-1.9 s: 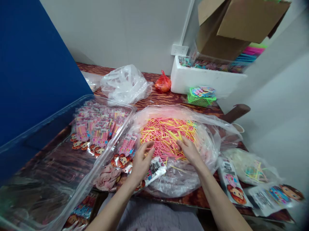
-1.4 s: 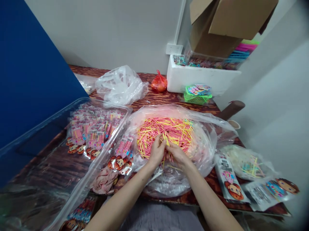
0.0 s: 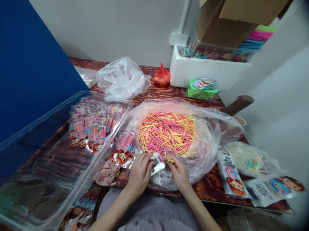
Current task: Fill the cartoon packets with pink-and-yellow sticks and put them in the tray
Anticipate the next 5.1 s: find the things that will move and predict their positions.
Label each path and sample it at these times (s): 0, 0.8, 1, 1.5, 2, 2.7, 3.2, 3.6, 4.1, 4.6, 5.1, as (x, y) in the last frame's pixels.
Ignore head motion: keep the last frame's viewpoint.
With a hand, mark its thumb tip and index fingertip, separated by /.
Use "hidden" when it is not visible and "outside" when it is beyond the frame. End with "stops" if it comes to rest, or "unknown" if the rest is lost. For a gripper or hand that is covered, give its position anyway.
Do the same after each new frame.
cartoon packet: (152, 167) (149, 168) (149, 167) (145, 166) (146, 166) (147, 168) (146, 167) (147, 167) (146, 168) (125, 152) (127, 148)
bunch of yellow sticks: (170, 160) (171, 162) (171, 162) (181, 148) (172, 139) (162, 141) (153, 155) (154, 155) (150, 161) (127, 145) (127, 143)
left hand: (153, 163)/(155, 154) (148, 160)/(149, 165) (149, 161)/(152, 160) (143, 156)/(146, 154) (144, 156)/(148, 152) (150, 158)/(152, 159) (148, 158)/(150, 155) (149, 158)/(150, 154) (148, 158)/(149, 155) (126, 140)/(128, 142) (127, 136)/(126, 130)
right hand: (167, 160)/(163, 161) (168, 161)/(164, 162) (169, 161)/(164, 161) (178, 149)/(175, 149) (170, 141)/(169, 143) (161, 137)/(159, 138) (157, 146)/(155, 145) (160, 146)/(159, 146) (151, 155)/(148, 156) (150, 160)/(147, 163) (164, 147)/(161, 149)

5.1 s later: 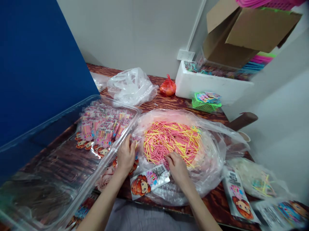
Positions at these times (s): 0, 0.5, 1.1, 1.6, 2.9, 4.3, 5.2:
cartoon packet: (150, 180) (150, 180) (150, 180) (150, 180) (150, 180) (157, 178) (155, 173)
bunch of pink sticks: hidden hidden hidden (176, 149) (172, 165) stops
left hand: (134, 142)/(133, 136) (153, 174)/(158, 167) (153, 175)/(158, 166) (154, 175)/(158, 167) (171, 169)/(172, 153) (149, 171)/(155, 163) (151, 166)/(154, 163)
right hand: (169, 156)/(166, 159) (163, 151)/(162, 148) (165, 149)/(164, 148) (175, 148)/(178, 153) (173, 167)/(171, 167) (175, 168)/(169, 168) (173, 167)/(167, 167)

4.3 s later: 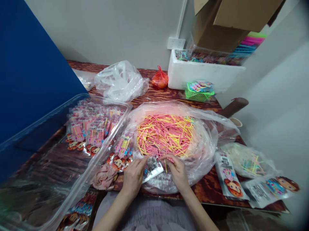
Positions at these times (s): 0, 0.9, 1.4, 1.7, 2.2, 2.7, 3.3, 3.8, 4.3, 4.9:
cartoon packet: (147, 171) (145, 167) (146, 169) (146, 169) (135, 172) (121, 147) (119, 152) stops
bunch of pink sticks: (165, 159) (165, 158) (168, 142) (161, 150) (144, 158) (124, 141) hidden hidden hidden hidden
bunch of pink and yellow sticks: hidden hidden hidden hidden hidden hidden hidden hidden (172, 131) (163, 152)
left hand: (143, 165)/(149, 157) (143, 160)/(147, 156) (151, 161)/(154, 160) (150, 160)/(154, 158) (140, 160)/(142, 153) (127, 145)/(121, 134) (130, 154)/(131, 147) (129, 156)/(131, 149) (135, 157)/(138, 150) (161, 143)/(160, 134)
right hand: (167, 160)/(161, 160) (165, 159)/(159, 159) (172, 137)/(172, 137) (162, 144)/(160, 144) (141, 158)/(137, 155) (165, 143)/(162, 143) (169, 124)/(166, 123) (168, 122)/(166, 122) (173, 134)/(172, 137) (162, 154)/(162, 158)

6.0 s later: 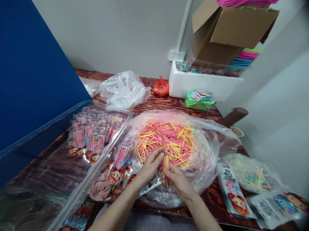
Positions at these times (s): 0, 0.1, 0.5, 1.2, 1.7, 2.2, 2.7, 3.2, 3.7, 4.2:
cartoon packet: (145, 182) (145, 182) (145, 182) (144, 183) (144, 180) (143, 179) (140, 188) (146, 198) (145, 194) (141, 186)
bunch of pink and yellow sticks: (166, 163) (169, 169) (167, 176) (170, 181) (170, 181) (169, 180) (169, 181) (167, 159) (159, 163) (146, 176)
left hand: (164, 154)/(166, 151) (160, 156)/(163, 151) (160, 181)/(161, 162) (142, 176)/(143, 178) (136, 172)/(141, 162) (140, 171)/(140, 179) (140, 172)/(139, 182) (148, 179)/(147, 189) (149, 180)/(152, 185) (141, 176)/(145, 172)
right hand: (164, 169)/(163, 172) (164, 170)/(163, 172) (165, 177)/(161, 175) (166, 179)/(162, 180) (166, 179)/(162, 179) (165, 179)/(161, 180) (164, 179)/(160, 178) (169, 152)/(169, 153) (158, 157)/(154, 160) (147, 170)/(143, 173)

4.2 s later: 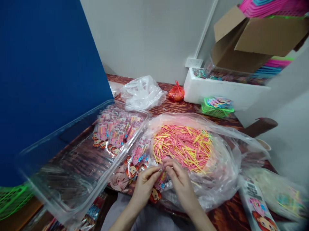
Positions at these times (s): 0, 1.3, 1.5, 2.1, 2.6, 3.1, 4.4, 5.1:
cartoon packet: (159, 182) (141, 152) (141, 153) (136, 158) stops
bunch of pink and yellow sticks: (163, 173) hidden hidden (140, 152) stops
left hand: (159, 172)/(163, 169) (142, 147)/(141, 141) (144, 152)/(141, 141) (163, 189)/(172, 178) (160, 184)/(171, 180) (160, 185)/(171, 181) (180, 142)/(181, 147) (180, 149)/(178, 158)
right hand: (167, 166)/(163, 169) (182, 166)/(183, 156) (184, 165)/(184, 160) (186, 164)/(185, 162) (186, 161)/(188, 166) (189, 161)/(191, 164) (180, 161)/(179, 162) (176, 167)/(177, 170)

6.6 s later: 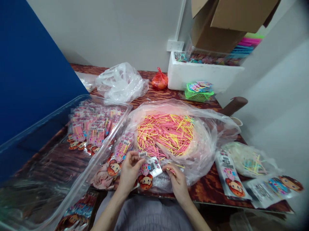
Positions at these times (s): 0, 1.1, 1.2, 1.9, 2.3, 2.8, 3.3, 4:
cartoon packet: (145, 171) (136, 171) (136, 171) (139, 174) (139, 173) (140, 176) (139, 179) (139, 181)
bunch of pink and yellow sticks: (171, 171) (170, 170) (170, 170) (170, 170) (170, 170) (178, 143) hidden hidden
left hand: (144, 158)/(139, 156) (142, 160)/(142, 161) (143, 161)/(143, 161) (141, 163)/(144, 161) (141, 163)/(143, 162) (141, 165)/(144, 164) (142, 168)/(145, 170) (142, 169)/(144, 171)
right hand: (167, 169)/(163, 171) (167, 169)/(162, 168) (167, 169)/(162, 168) (167, 169)/(163, 169) (167, 168)/(162, 168) (175, 144)/(175, 149) (162, 144)/(165, 143) (169, 146)/(168, 146)

